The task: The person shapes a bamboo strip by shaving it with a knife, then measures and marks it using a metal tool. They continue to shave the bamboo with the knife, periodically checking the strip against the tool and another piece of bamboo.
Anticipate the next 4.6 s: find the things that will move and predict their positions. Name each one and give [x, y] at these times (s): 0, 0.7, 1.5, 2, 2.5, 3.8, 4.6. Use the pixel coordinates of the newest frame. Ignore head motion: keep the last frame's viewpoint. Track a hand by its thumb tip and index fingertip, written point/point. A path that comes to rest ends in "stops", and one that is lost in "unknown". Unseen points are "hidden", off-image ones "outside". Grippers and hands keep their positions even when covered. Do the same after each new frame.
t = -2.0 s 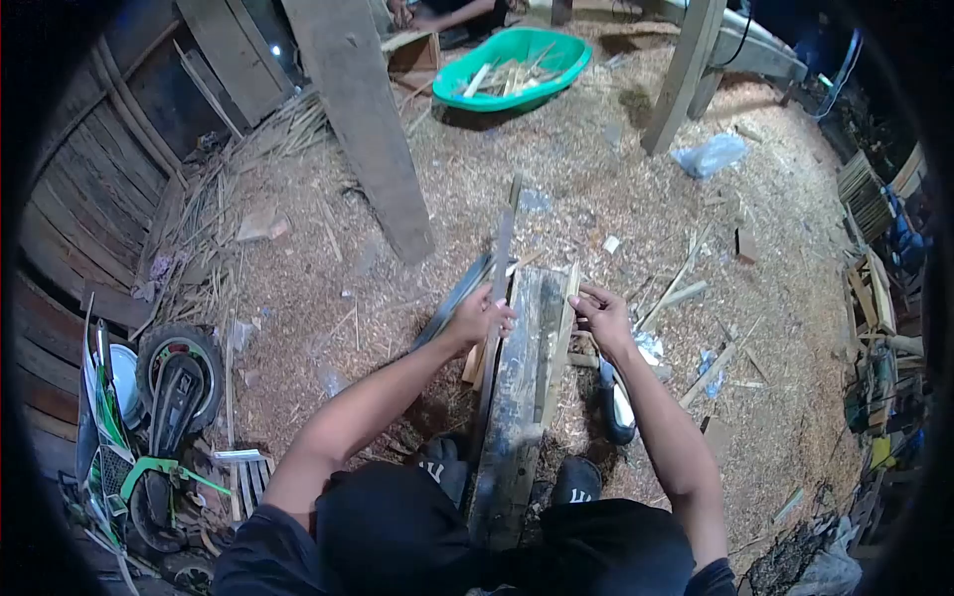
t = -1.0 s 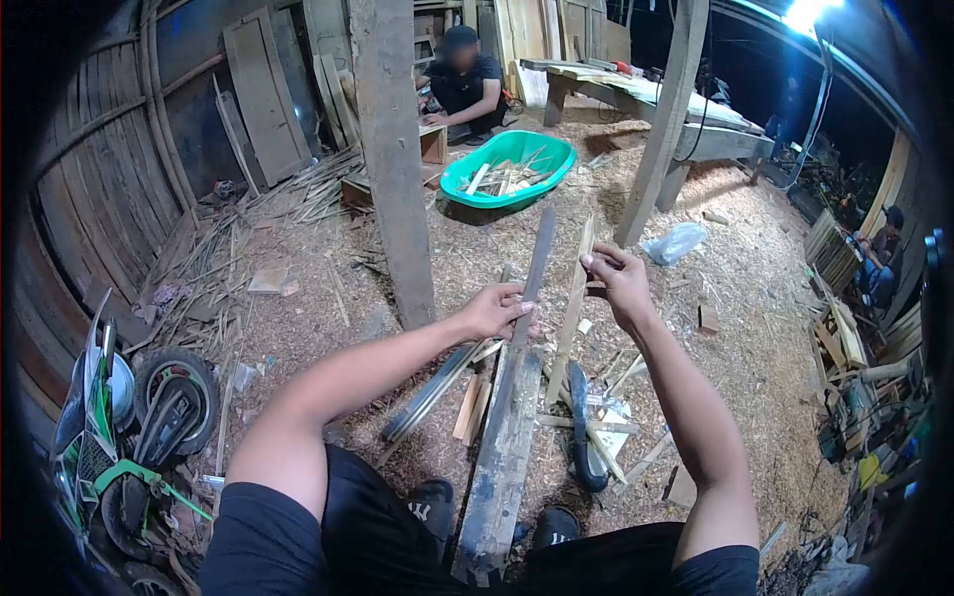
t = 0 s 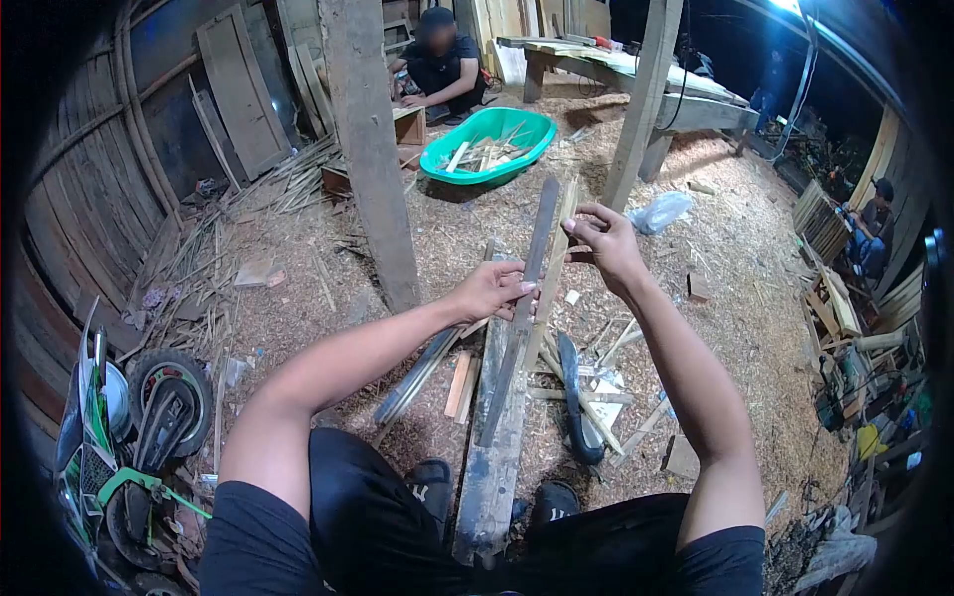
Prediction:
short bamboo strip: [550, 277] [552, 278] [550, 279] [549, 280] [546, 280] [544, 290] [537, 296]
left hand: [531, 286]/[540, 277] [536, 288]/[544, 281] [538, 291]/[547, 282] [535, 293]/[542, 285] [539, 297]/[545, 287] [536, 305]/[538, 297] [536, 302]/[536, 298]
right hand: [568, 222]/[567, 215] [569, 225]/[569, 218] [565, 229]/[566, 222] [568, 228]/[569, 219] [564, 231]/[566, 222] [594, 209]/[592, 203] [585, 226]/[595, 224]

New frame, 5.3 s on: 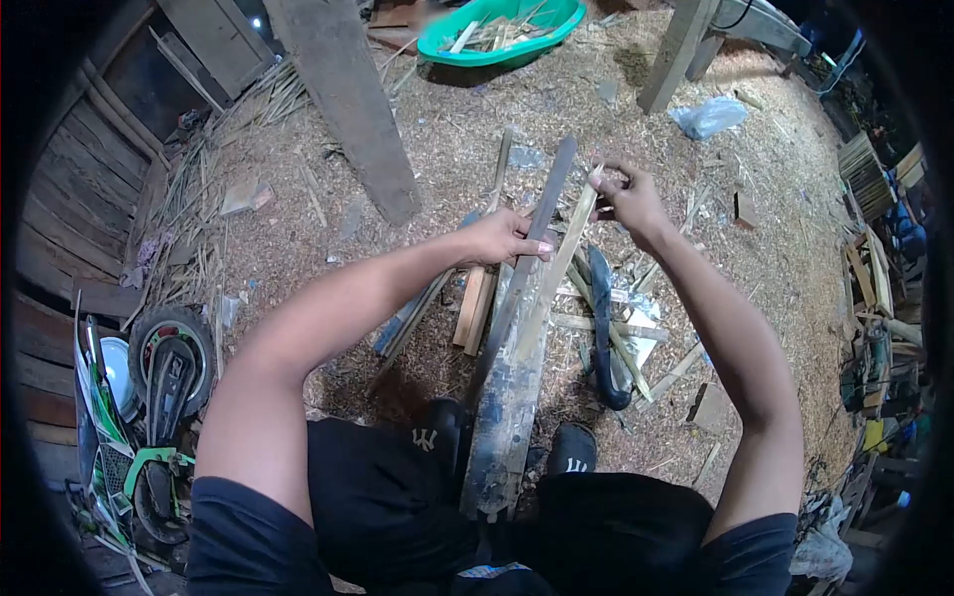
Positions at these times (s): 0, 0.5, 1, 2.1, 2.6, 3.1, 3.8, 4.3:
long metal ruler: [522, 271] [504, 313] [500, 312] [498, 332] stops
short bamboo strip: [559, 262] [537, 299] [537, 304] stops
wide bamboo strip: [678, 370] [678, 370] [678, 370] [678, 370] [678, 370] [693, 356] [728, 323] [705, 304]
left hand: [552, 249]/[549, 248] [522, 275]/[516, 275] [512, 264]/[491, 260] [552, 276]/[549, 263] [582, 292]/[582, 272] [566, 276]/[565, 261] [553, 279]/[551, 263] [531, 283]/[527, 268]
right hand: [592, 178]/[593, 167] [548, 235]/[549, 227] [552, 245]/[561, 227] [749, 375]/[749, 365] [736, 369]/[738, 362] [689, 352]/[699, 364] [731, 317]/[739, 311] [714, 292]/[711, 294]

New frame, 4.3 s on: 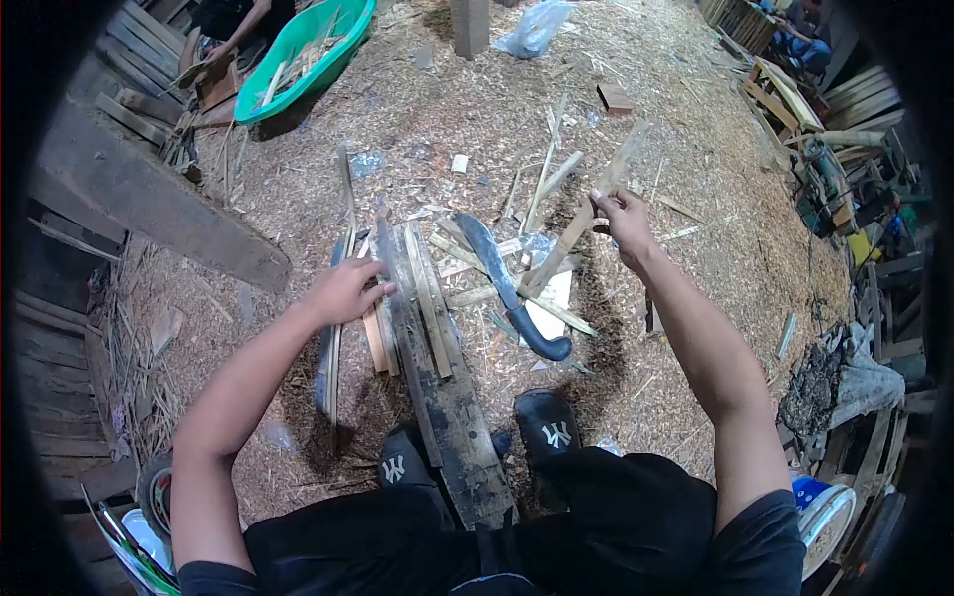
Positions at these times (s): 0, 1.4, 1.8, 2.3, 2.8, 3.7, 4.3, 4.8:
wide bamboo strip: [587, 212] [406, 226] [396, 232] [386, 253] [356, 290] [311, 265] [308, 249] [307, 251]
left hand: [389, 288]/[383, 275] [380, 282]/[379, 281] [358, 291]/[370, 307] [352, 310]/[356, 323] [316, 345]/[311, 343] [259, 288]/[250, 267] [249, 245]/[249, 242] [256, 253]/[247, 243]
right hand: [594, 194]/[593, 197] [428, 217]/[425, 223] [447, 218]/[443, 222] [478, 252]/[473, 246] [523, 309]/[524, 306] [518, 316]/[524, 306] [488, 316]/[496, 308] [428, 336]/[456, 323]

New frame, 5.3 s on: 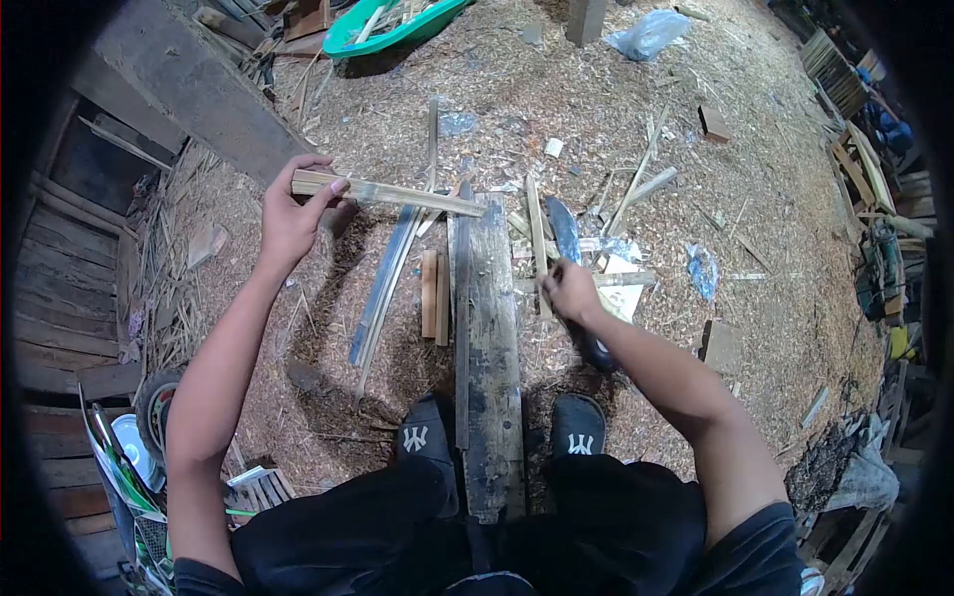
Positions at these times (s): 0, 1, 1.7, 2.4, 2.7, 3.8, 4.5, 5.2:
wide bamboo strip: [392, 194] [422, 202] [420, 251] [416, 257] [410, 249] [418, 250] stops
black-handled machete: [574, 277] [577, 281] [520, 277] [505, 271] [502, 272] [513, 266] [508, 270] [509, 275]
left hand: [340, 182]/[332, 163] [393, 145]/[390, 196] [373, 208]/[386, 265] [375, 222]/[382, 271] [356, 209]/[367, 260] [370, 214]/[380, 263] [373, 219]/[376, 262] [376, 220]/[378, 262]
right hand: [541, 277]/[555, 279] [577, 332]/[596, 320] [520, 321]/[524, 343] [509, 307]/[512, 330] [508, 302]/[510, 323] [516, 298]/[519, 318] [512, 307]/[515, 330] [514, 307]/[515, 325]

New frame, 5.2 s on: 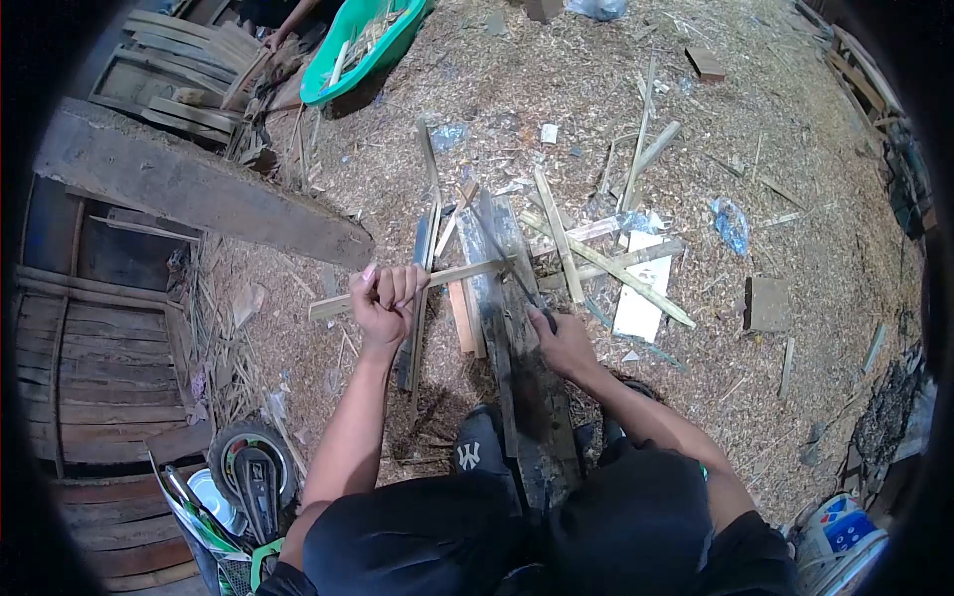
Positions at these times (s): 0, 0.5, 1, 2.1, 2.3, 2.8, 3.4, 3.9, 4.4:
wide bamboo strip: [416, 283] [415, 285] [415, 289] [415, 285] [415, 285] [403, 261] [403, 257] [409, 250] [408, 263]
black-handled machete: [520, 280] [527, 257] [515, 280] [526, 275] [541, 260] [543, 273] [533, 275] [528, 267] [519, 266]
left hand: [366, 266]/[380, 302] [369, 269]/[382, 306] [373, 269]/[388, 309] [375, 265]/[385, 306] [375, 264]/[385, 305] [321, 263]/[375, 251] [320, 274]/[357, 229] [348, 215]/[367, 230] [329, 224]/[359, 257]
right hand: [533, 311]/[542, 327] [539, 299]/[539, 318] [530, 313]/[544, 338] [536, 306]/[546, 323] [555, 296]/[561, 324] [559, 307]/[571, 335] [554, 315]/[565, 342] [555, 314]/[560, 341] [540, 304]/[548, 328]

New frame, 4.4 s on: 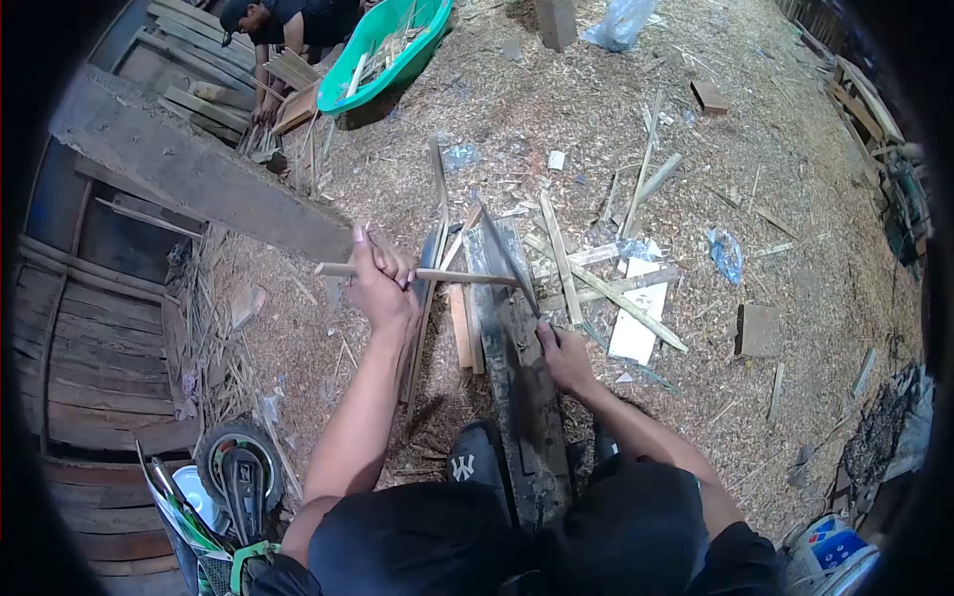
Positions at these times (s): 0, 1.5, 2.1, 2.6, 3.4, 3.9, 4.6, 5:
black-handled machete: [523, 286] [518, 292] [537, 262] [544, 261] [531, 298] [530, 296] [542, 290] [539, 261]
left hand: [349, 231]/[375, 265] [350, 251]/[371, 287] [347, 253]/[370, 284] [347, 255]/[370, 287] [348, 256]/[371, 287] [346, 250]/[370, 280] [356, 242]/[373, 290] [370, 269]/[378, 312]
right hand: [541, 323]/[547, 347] [541, 329]/[548, 354] [552, 317]/[554, 340] [550, 330]/[551, 342] [544, 334]/[548, 345] [548, 332]/[555, 347] [559, 335]/[563, 352] [548, 319]/[554, 337]

